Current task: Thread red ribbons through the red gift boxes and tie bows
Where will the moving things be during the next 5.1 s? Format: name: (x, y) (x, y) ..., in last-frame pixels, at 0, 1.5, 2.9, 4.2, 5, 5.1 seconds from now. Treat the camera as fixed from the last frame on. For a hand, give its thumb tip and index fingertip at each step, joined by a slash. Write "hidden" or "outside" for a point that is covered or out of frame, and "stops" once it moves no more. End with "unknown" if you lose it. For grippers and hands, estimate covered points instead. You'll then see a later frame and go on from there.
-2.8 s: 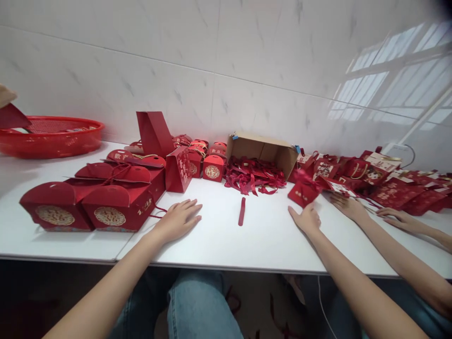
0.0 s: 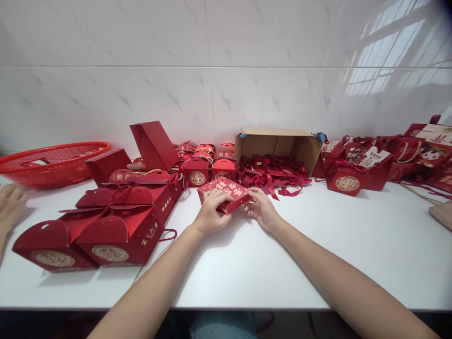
red tapered gift box with floral print: (225, 194) (224, 187) (234, 197) (231, 218) (233, 214) (233, 214)
red ribbon: hidden (260, 197) (267, 218) (241, 209) (243, 190) (243, 189)
left hand: (227, 213)/(234, 204) (221, 190)/(222, 188) (235, 205)/(242, 193) (236, 207)/(240, 204) (231, 195)/(232, 192) (233, 195)/(234, 192)
right hand: (248, 192)/(249, 193) (270, 197)/(262, 186) (263, 198)/(259, 203) (245, 211)/(244, 207) (247, 200)/(244, 199) (248, 200)/(245, 199)

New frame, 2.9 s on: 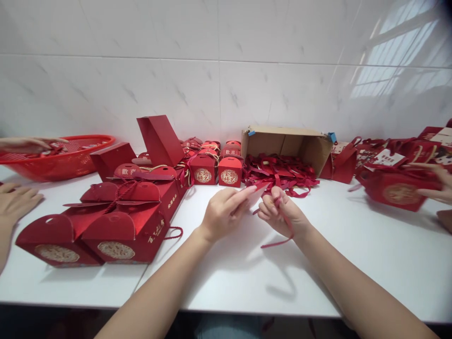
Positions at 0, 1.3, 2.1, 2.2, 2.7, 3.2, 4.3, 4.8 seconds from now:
red tapered gift box with floral print: (249, 196) (245, 218) (246, 213) (246, 213) (248, 208) (248, 208) (251, 205) (264, 200)
red ribbon: (282, 218) (253, 208) (254, 189) (254, 188) (253, 197) (251, 197) (253, 191) (251, 184)
left hand: (246, 203)/(255, 192) (248, 206)/(252, 204) (242, 193)/(242, 190) (244, 194)/(245, 190) (248, 199)/(253, 195) (247, 199)/(252, 194) (253, 214)/(250, 183) (235, 187)/(235, 187)
right hand: (278, 197)/(272, 202) (257, 211)/(256, 207) (258, 200)/(256, 198) (259, 200)/(256, 198) (260, 202)/(254, 201) (261, 200)/(253, 200) (263, 196)/(271, 193) (277, 187)/(286, 186)

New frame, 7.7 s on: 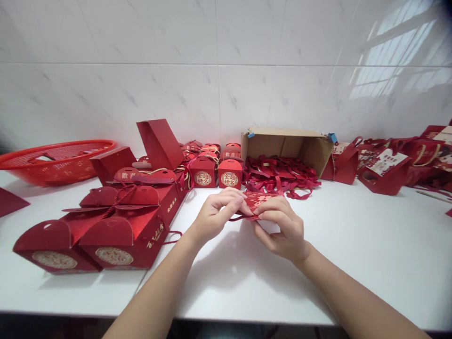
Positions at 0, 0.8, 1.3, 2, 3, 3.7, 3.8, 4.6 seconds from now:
red tapered gift box with floral print: (254, 204) (254, 203) (256, 209) (262, 213) (256, 210) (254, 212) (254, 212) (296, 213)
red ribbon: (245, 217) (251, 212) (252, 205) (255, 204) (260, 195) (254, 195) (254, 194) (302, 186)
left hand: (244, 199)/(251, 218) (248, 208)/(247, 213) (250, 210)/(251, 205) (251, 207)/(251, 206) (251, 211)/(247, 199) (252, 211)/(248, 196) (252, 212)/(247, 196) (242, 200)/(245, 198)
right hand: (257, 219)/(259, 222) (259, 217)/(262, 220) (257, 213)/(263, 212) (257, 213)/(264, 206) (266, 200)/(259, 197) (265, 198)/(258, 198) (262, 199)/(258, 198) (301, 206)/(303, 199)

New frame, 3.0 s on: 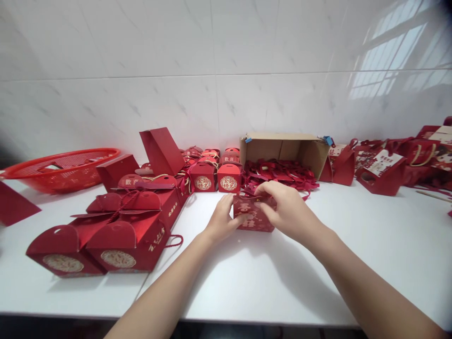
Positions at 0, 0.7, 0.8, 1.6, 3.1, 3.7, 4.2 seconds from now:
red tapered gift box with floral print: (253, 213) (248, 215) (248, 215) (292, 215) (415, 208) stops
red ribbon: (254, 198) (251, 197) (251, 197) (295, 189) (424, 177) stops
left hand: (249, 214)/(245, 202) (249, 214)/(245, 199) (249, 214)/(245, 200) (240, 203)/(243, 201) (242, 218)/(241, 208) stops
right hand: (262, 202)/(255, 199) (260, 201)/(253, 201) (258, 202)/(254, 200) (297, 208)/(299, 201) (319, 193)/(314, 185) (266, 225)/(262, 208) (255, 222)/(250, 215)

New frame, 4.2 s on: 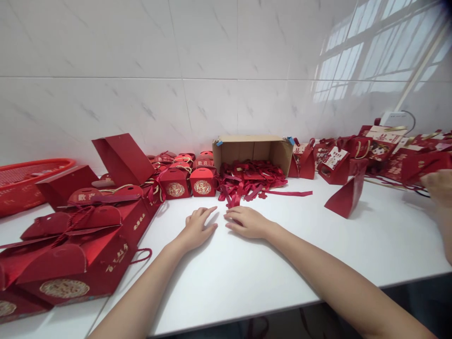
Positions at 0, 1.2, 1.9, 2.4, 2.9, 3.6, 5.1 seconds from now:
plain red tapered gift box: (123, 160) (123, 160) (123, 160) (123, 160) (128, 162) (198, 192) (196, 193)
left hand: (216, 224)/(218, 209) (215, 224)/(216, 211) (215, 224)/(216, 211) (214, 218)/(214, 208) (124, 150)/(110, 149) (196, 185)/(177, 175) (232, 207)/(236, 206)
right hand: (227, 226)/(223, 219) (255, 202)/(250, 200) (265, 195)/(258, 193) (260, 198)/(260, 200) (260, 194)/(261, 196) (259, 188)/(258, 192) (237, 210)/(235, 210)

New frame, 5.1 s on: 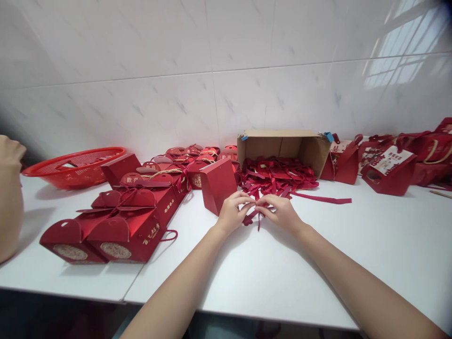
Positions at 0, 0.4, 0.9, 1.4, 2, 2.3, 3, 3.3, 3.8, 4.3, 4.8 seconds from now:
plain red tapered gift box: (219, 186) (219, 186) (219, 186) (219, 186) (219, 186) (219, 186) (219, 186) (219, 186) (218, 186) (241, 196) (253, 209)
red ribbon: (256, 210) (255, 209) (256, 209) (256, 209) (253, 206) (253, 206) (254, 204) (255, 199) (259, 199) (263, 199) (267, 194)
left hand: (253, 203)/(257, 203) (252, 202)/(256, 201) (253, 204)/(253, 195) (247, 216)/(246, 219) (245, 194)/(244, 198) (249, 195)/(247, 199) (251, 198)/(252, 203) (250, 197)/(252, 200) (223, 180)/(207, 167) (233, 183)/(233, 179) (246, 191)/(246, 189)
right hand: (257, 207)/(255, 207) (257, 206)/(256, 205) (260, 203)/(257, 204) (261, 202)/(259, 203) (255, 205)/(252, 206) (255, 205)/(254, 205) (255, 203)/(258, 203) (253, 202)/(258, 197) (257, 197)/(258, 196) (257, 198)/(257, 194) (256, 200)/(257, 198)

